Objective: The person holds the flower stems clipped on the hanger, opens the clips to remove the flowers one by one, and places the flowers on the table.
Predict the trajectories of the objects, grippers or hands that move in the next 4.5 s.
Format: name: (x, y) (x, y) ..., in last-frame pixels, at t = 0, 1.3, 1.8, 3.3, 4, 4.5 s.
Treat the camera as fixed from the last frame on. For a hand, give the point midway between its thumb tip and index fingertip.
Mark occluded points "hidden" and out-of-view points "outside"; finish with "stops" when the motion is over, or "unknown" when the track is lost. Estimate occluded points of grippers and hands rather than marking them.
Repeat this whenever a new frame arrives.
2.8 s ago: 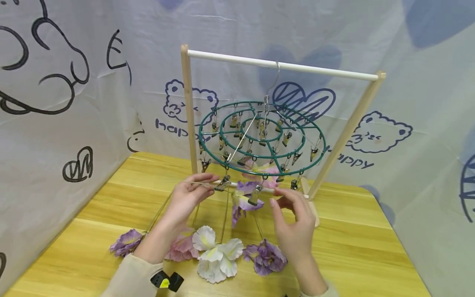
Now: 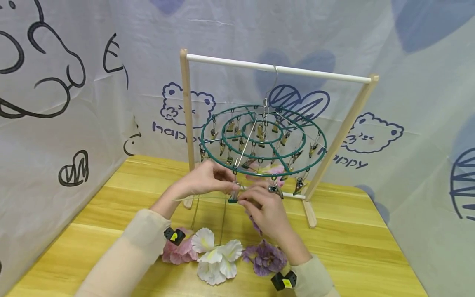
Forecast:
purple artificial flower: (255, 219) (261, 224) (265, 231) (303, 245) (300, 242) (297, 241)
right hand: (238, 198) (242, 199) (244, 204) (282, 217) (291, 215) (291, 218)

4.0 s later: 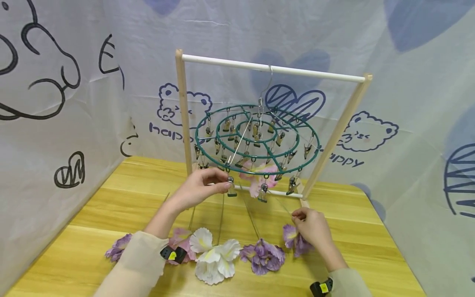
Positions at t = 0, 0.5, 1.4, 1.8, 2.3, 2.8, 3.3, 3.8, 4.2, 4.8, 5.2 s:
pink artificial flower: (260, 177) (260, 177) (260, 177) (260, 177) (260, 177) (260, 177) (265, 176) (260, 178) (258, 183) (256, 188) (255, 190)
left hand: (229, 182) (231, 181) (228, 179) (227, 178) (226, 179) (234, 167) (241, 158) (245, 152) (247, 155) stops
right hand: (288, 214) (289, 217) (288, 216) (288, 206) (278, 196) (262, 185) (256, 179) (251, 165) (248, 165) (245, 170) (245, 170)

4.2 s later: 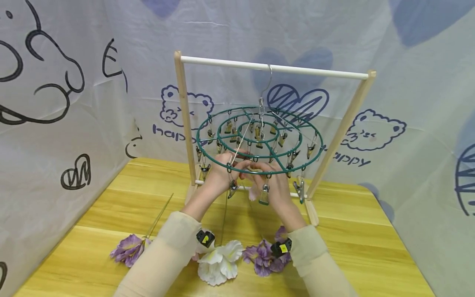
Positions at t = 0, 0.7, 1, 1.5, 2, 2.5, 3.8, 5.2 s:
pink artificial flower: (255, 186) (255, 191) (254, 193) (252, 197) (252, 200) (254, 204) (266, 210) (282, 211)
right hand: (250, 166) (247, 171) (247, 171) (246, 171) (246, 174) (247, 177) (258, 183) (275, 191)

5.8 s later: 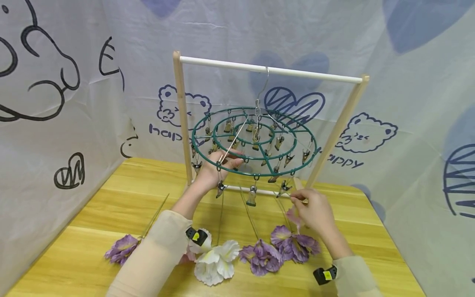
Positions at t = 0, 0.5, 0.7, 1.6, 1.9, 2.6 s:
pink artificial flower: (295, 217) (312, 223) (316, 226) (339, 252) (335, 262) (320, 262)
right hand: (287, 195) (303, 200) (309, 203) (326, 225) (323, 234) (312, 236)

